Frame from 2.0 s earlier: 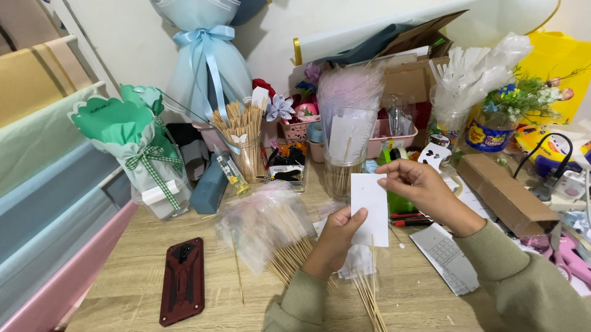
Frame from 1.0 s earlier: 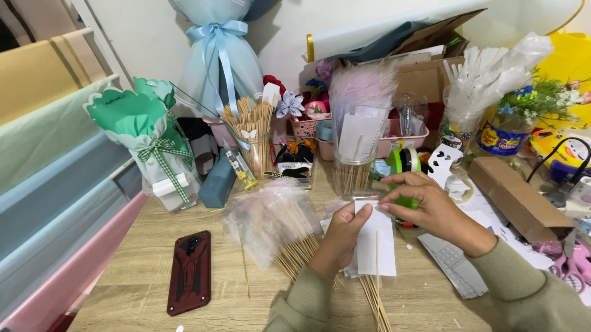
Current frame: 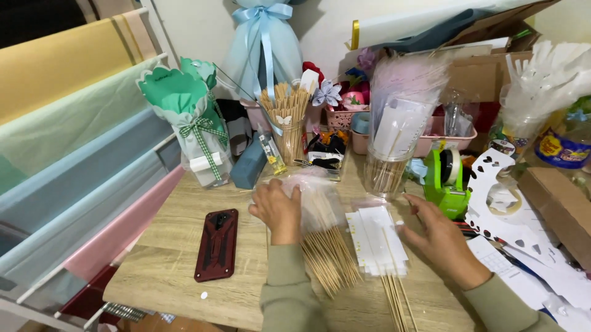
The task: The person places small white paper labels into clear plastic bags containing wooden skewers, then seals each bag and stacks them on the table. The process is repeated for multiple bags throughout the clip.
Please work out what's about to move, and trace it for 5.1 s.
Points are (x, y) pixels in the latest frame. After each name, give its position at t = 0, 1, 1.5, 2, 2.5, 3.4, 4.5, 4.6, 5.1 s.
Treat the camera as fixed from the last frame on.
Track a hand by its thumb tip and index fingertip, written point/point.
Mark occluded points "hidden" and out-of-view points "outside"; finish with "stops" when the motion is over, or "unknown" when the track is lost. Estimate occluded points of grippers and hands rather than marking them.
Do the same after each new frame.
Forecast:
clear plastic bag with skewer: hidden (277, 198) (257, 161) (290, 178) (381, 232) (391, 263) (397, 268) stops
white paper label with printed table: hidden (499, 268) (499, 268) (516, 247) (446, 207) (444, 187) (423, 223) (423, 221) (415, 223)
left hand: (298, 187)/(281, 183) (263, 196)/(254, 181) (254, 178)/(233, 170) (286, 167)/(292, 165) (376, 201)/(380, 202) (408, 230)/(407, 224) (415, 239)/(417, 236) (415, 237)/(416, 234) (412, 231)/(414, 227)
right hand: (401, 229)/(406, 197) (497, 258)/(505, 239) (508, 249)/(513, 231) (517, 226)/(515, 228) (442, 183)/(447, 191) (476, 179)/(484, 180) (434, 202)/(436, 200) (434, 200)/(438, 200) (429, 202)/(426, 183)

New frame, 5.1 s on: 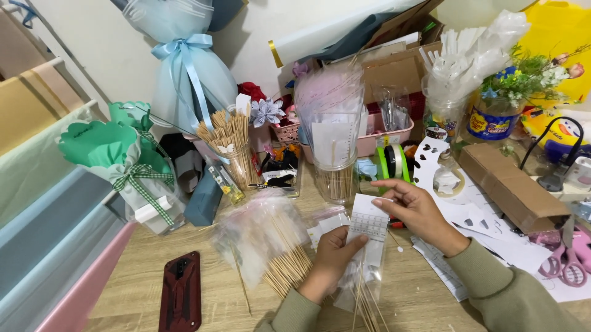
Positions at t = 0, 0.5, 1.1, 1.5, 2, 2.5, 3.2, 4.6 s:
clear plastic bag with skewer: (360, 272) (361, 269) (364, 265) (352, 245) (343, 251) (343, 251) (343, 251) hidden
white paper label with printed table: (368, 227) (366, 241) (365, 261) (353, 248) (343, 251) (343, 251) (343, 251) hidden
clear plastic bag with skewer: hidden hidden hidden hidden hidden hidden (225, 193) (366, 258)
white paper label with grid print: hidden hidden hidden hidden (453, 254) (453, 254) (481, 239) (413, 178)
left hand: (367, 236)/(369, 231) (366, 234)/(368, 227) (363, 230)/(364, 226) (350, 223)/(339, 205) (279, 217)/(264, 219) (266, 236)/(262, 243) (240, 223)/(238, 221) (355, 222)/(351, 202)
right hand: (375, 205)/(369, 187) (371, 212)/(366, 208) (364, 225)/(358, 219) (370, 212)/(363, 195) (414, 229)/(409, 221) (446, 264)/(451, 228) (482, 221)/(480, 219) (419, 184)/(413, 173)

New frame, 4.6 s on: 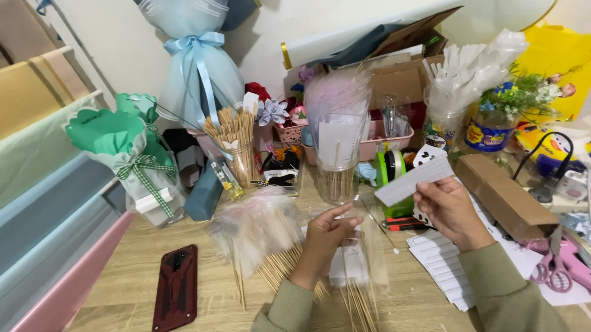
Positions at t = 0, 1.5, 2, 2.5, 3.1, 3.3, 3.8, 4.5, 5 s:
clear plastic bag with skewer: (364, 258) (375, 278) (378, 271) (373, 266) (343, 250) (343, 250) (343, 250) (343, 250) hidden
white paper label with grid print: (414, 182) (379, 225) (376, 245) (373, 261) (343, 250) (343, 250) (343, 250) (343, 250) hidden
clear plastic bag with skewer: hidden hidden hidden hidden hidden hidden hidden (284, 193) (358, 240)
lined white paper label: hidden hidden hidden hidden (445, 269) (445, 269) (445, 269) (453, 233) (398, 206)
left hand: (355, 221)/(352, 203) (371, 234)/(377, 222) (370, 231)/(375, 222) (369, 226)/(368, 209) (318, 217)/(306, 203) (270, 214)/(250, 217) (254, 225)/(241, 209) (287, 206)/(281, 187) (340, 215)/(354, 228)
right hand: (418, 188)/(414, 178) (385, 224)/(385, 217) (383, 213)/(379, 214) (380, 223)/(375, 219) (396, 215)/(390, 203) (419, 246)/(432, 227) (446, 263)/(456, 225) (463, 221)/(463, 215) (404, 202)/(409, 201)

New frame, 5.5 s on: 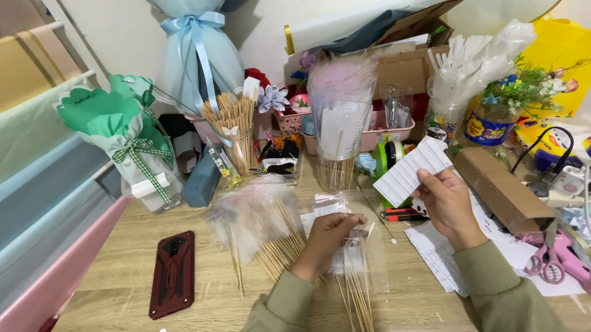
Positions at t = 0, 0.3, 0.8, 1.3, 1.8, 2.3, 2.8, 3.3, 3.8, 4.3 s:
clear plastic bag with skewer: (365, 256) (366, 259) (369, 263) (366, 264) (369, 261) (373, 263) (372, 262) (374, 262) (373, 259) (363, 235)
lined white paper label: (412, 172) (390, 177) (388, 192) (382, 204) (374, 207) (376, 212) (375, 223) (376, 231) (374, 247) (363, 236)
left hand: (357, 217)/(364, 220) (361, 223)/(366, 220) (366, 228)/(370, 224) (367, 225)/(372, 227) (366, 223)/(374, 223) (368, 225)/(374, 228) (368, 223)/(372, 228) (369, 223)/(373, 226) (368, 223)/(369, 229) (356, 205)/(358, 196)
right hand: (422, 172)/(417, 164) (402, 176)/(405, 176) (396, 191)/(393, 180) (391, 197)/(389, 195) (386, 194)/(382, 171) (387, 195)/(381, 179) (386, 195)/(378, 188) (382, 202)/(374, 198) (376, 216)/(371, 212) (376, 218)/(372, 182)

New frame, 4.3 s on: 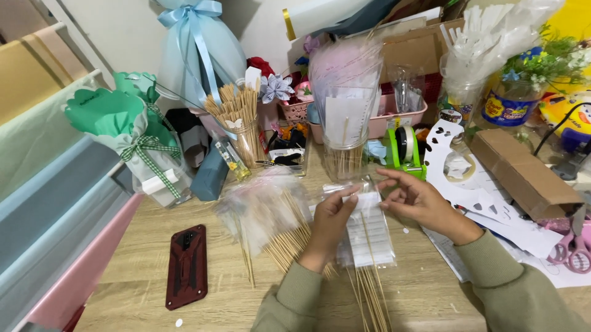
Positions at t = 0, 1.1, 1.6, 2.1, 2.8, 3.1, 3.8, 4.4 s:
clear plastic bag with skewer: (368, 228) (341, 230) (341, 230) hidden hidden hidden hidden hidden
lined white paper label: (368, 229) (341, 230) (341, 230) hidden hidden hidden hidden hidden
clear plastic bag with skewer: hidden hidden (276, 189) (342, 214) (357, 239) (355, 240) (361, 249) (362, 251)
white paper label with partial grid: hidden hidden (460, 247) (460, 247) (460, 211) (421, 177) (386, 162) (383, 170)
left hand: (361, 196)/(363, 187) (279, 207)/(263, 211) (276, 189)/(271, 195) (341, 208)/(348, 198) (354, 209)/(358, 210) (350, 207)/(358, 203) (359, 216)/(359, 200) (360, 217)/(362, 201)
right hand: (383, 209)/(378, 172) (443, 255)/(458, 210) (458, 248)/(467, 213) (458, 245)/(460, 212) (469, 212)/(474, 217) (428, 183)/(429, 182) (394, 167)/(392, 160) (392, 175)/(386, 171)

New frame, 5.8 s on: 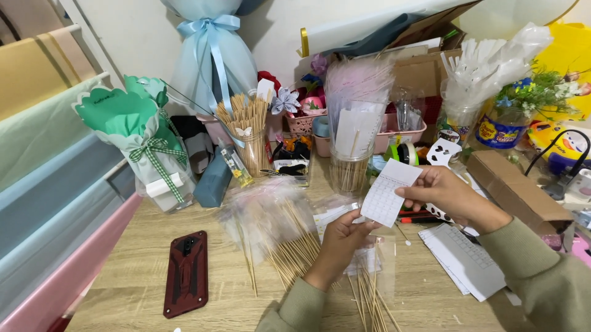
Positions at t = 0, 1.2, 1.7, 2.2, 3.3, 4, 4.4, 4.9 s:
clear plastic bag with skewer: (374, 263) (371, 256) (372, 256) (372, 256) (362, 238) (358, 219) (351, 236) (352, 236)
white paper label with partial grid: (391, 193) (375, 212) (373, 230) (373, 233) (362, 242) (358, 218) (351, 236) (352, 236)
left hand: (372, 224)/(376, 211) (367, 221)/(372, 215) (366, 218)/(372, 210) (368, 220)/(372, 210) (347, 210)/(351, 205) (305, 203)/(296, 195) (292, 215)/(272, 217) (273, 224)/(262, 211)
right hand: (398, 193)/(407, 196) (381, 193)/(373, 175) (376, 198)/(371, 198) (376, 201)/(371, 200) (382, 219)/(377, 197) (376, 233)/(367, 204) (366, 250)/(360, 210) (451, 254)/(456, 228)

